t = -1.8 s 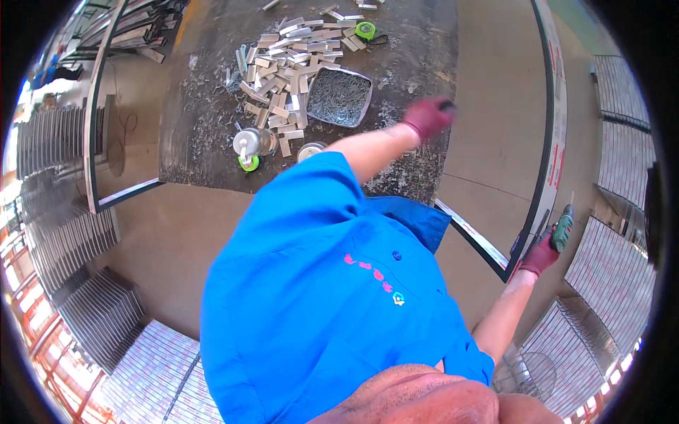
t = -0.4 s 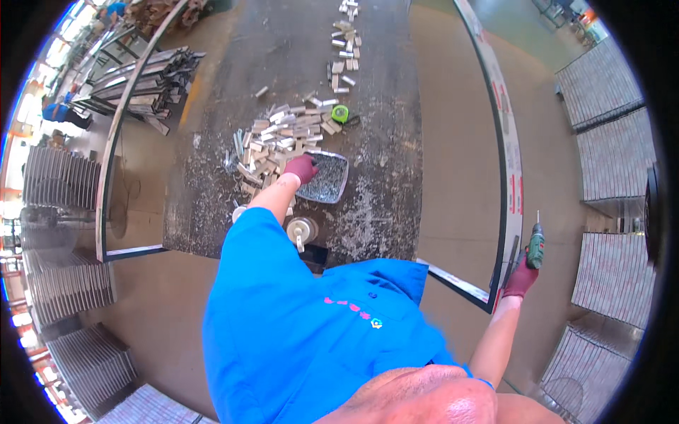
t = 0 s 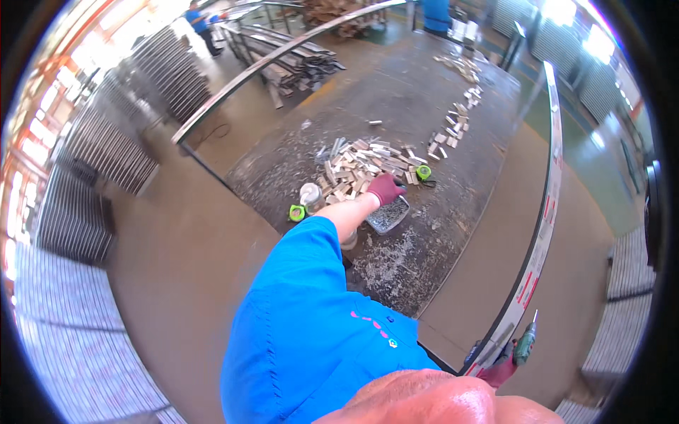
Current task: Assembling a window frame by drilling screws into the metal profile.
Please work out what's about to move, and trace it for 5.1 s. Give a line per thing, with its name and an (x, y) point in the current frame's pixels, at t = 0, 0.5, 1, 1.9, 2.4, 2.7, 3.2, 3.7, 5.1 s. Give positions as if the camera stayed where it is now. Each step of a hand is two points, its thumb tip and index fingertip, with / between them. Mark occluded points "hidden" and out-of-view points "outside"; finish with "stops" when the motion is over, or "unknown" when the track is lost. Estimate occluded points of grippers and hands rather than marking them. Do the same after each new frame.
green cordless drill: (525, 344) (528, 324) (525, 311) (509, 394) (537, 351) (548, 333) (567, 279) (576, 238) (577, 142)
metal window frame with white protective tape: (551, 201) (539, 190) (519, 213) (511, 226) (507, 207) (516, 179) (513, 148) (508, 127) (531, 98)
left hand: (405, 191)/(401, 187) (443, 306)/(448, 309) (452, 343)/(454, 345) (476, 322)/(469, 316) (503, 271)/(494, 268) (526, 225)/(518, 223) (517, 162)/(512, 163) (498, 142)/(489, 148) (521, 70)/(514, 72)
right hand: (515, 335)/(510, 333) (512, 325)/(512, 320) (507, 320)/(507, 312) (499, 399)/(503, 394) (528, 361)/(531, 354) (542, 341)/(543, 336) (550, 306)/(550, 306) (574, 238)/(572, 240) (577, 145)/(577, 147)

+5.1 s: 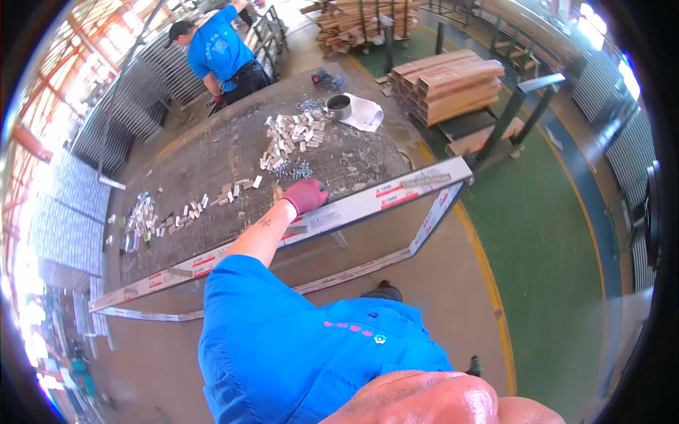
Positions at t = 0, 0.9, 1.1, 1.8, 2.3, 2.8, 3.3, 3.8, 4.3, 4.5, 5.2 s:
green cordless drill: (474, 367) (481, 136) (458, 127) (441, 147) (434, 153) (434, 154) (435, 153) (431, 149) (441, 156) stops
metal window frame with white protective tape: (228, 255) (253, 244) (256, 244) (267, 227) (261, 240) (268, 231) (274, 226) (292, 209) (288, 219) (290, 215) (273, 229)
left hand: (329, 194)/(321, 191) (352, 172)/(338, 174) (349, 169)/(333, 173) (346, 169)/(336, 177) (339, 173)/(330, 177) (320, 171)/(319, 174) (352, 155)/(354, 152) (361, 148)/(363, 149) (373, 151)/(376, 153) (369, 144)/(374, 149) (369, 149)/(369, 151)
right hand: (465, 371)/(466, 371) (478, 148)/(476, 144) (461, 139)/(451, 122) (444, 153)/(436, 138) (438, 158)/(428, 143) (439, 162)/(428, 145) (439, 161)/(427, 143) (436, 154)/(426, 140) (440, 159)/(431, 146) stops

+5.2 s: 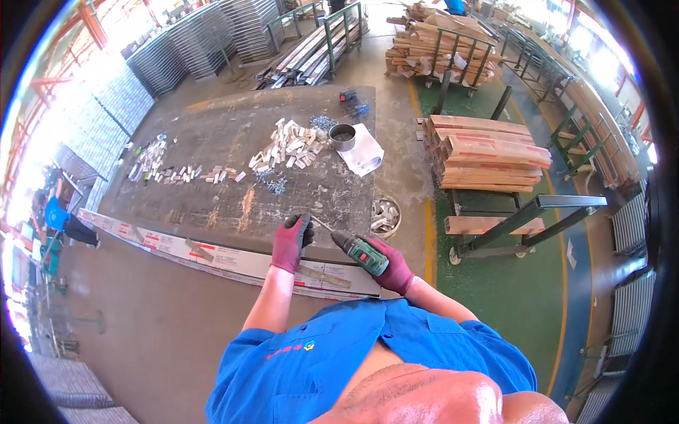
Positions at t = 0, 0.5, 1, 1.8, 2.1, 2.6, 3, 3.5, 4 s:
left hand: (304, 216)/(307, 217) (305, 216)/(307, 219) (304, 220)/(306, 226) (308, 219)/(308, 225) (310, 222)/(309, 227) (291, 218)/(294, 221) (203, 211)/(202, 203) (194, 201)/(196, 188) (226, 208)/(229, 218)

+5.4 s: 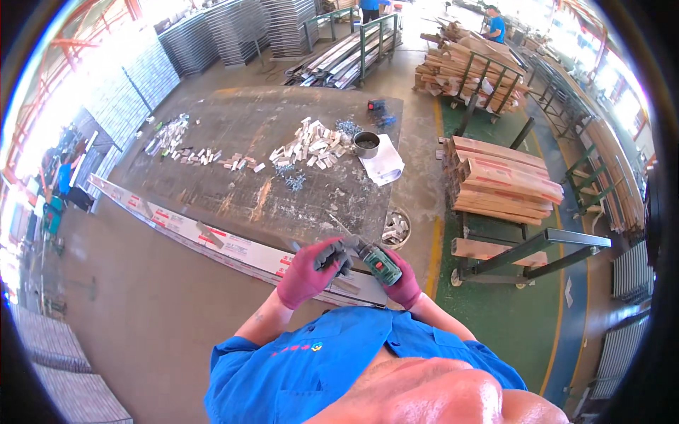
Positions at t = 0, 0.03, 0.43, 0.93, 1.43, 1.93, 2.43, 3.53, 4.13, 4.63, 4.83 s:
left hand: (340, 260)/(348, 246) (339, 261)/(347, 247) (347, 272)/(352, 256) (353, 281)/(363, 269) (354, 287)/(362, 270) (353, 290)/(365, 272) (358, 292)/(365, 274) (357, 299)/(362, 263) stops

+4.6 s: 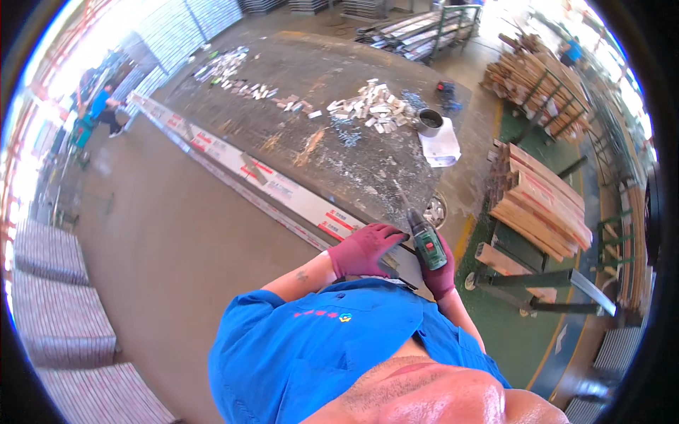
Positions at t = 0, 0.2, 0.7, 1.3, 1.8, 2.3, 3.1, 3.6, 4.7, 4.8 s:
small metal screw: (396, 182) (393, 180) (403, 178) (402, 180) hidden hidden hidden (393, 181) (424, 178) (426, 178)
left hand: (390, 276)/(406, 236) (388, 280)/(405, 238) (396, 283)/(415, 246) (383, 254)/(387, 205) (357, 214)/(345, 172) (360, 214)/(352, 169) (394, 263)/(404, 226) (391, 277)/(407, 237) (394, 288)/(412, 253) (395, 289)/(413, 255)
right hand: (416, 254)/(427, 232) (417, 252)/(427, 229) (422, 249)/(430, 227) (422, 247)/(428, 228) (421, 248)/(428, 226) (420, 247)/(428, 226) (420, 247)/(428, 228) (414, 251)/(427, 230) (423, 254)/(440, 235) (424, 254)/(441, 235)

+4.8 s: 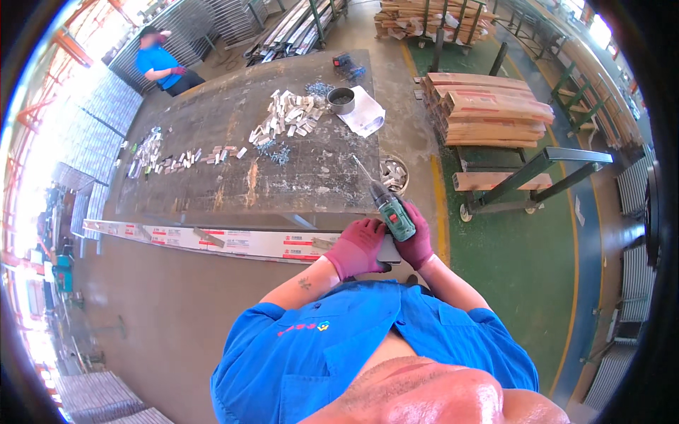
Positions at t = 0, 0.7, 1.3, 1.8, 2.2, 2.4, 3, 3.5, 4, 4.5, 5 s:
green cordless drill: (395, 215) (443, 235) (459, 246) (448, 252) (447, 252) (445, 253) (445, 255) (445, 258) (444, 262) stops
metal window frame with white protective tape: (202, 238) (225, 241) (246, 238) (268, 235) (270, 235) (272, 234) (281, 231) (284, 231) (290, 230) (296, 229) (304, 222)
small metal screw: (354, 157) (394, 195) (398, 229) (392, 247) (387, 247) (385, 249) (384, 249) (387, 252) (389, 256) (389, 257) (388, 261)
right hand: (392, 223)/(397, 198) (444, 247)/(443, 222) (458, 257)/(452, 251) (449, 265)/(443, 259) (447, 266)/(440, 258) (446, 268)/(438, 260) (445, 269)/(438, 261) (446, 270)/(438, 264) (445, 274)/(436, 264) stops

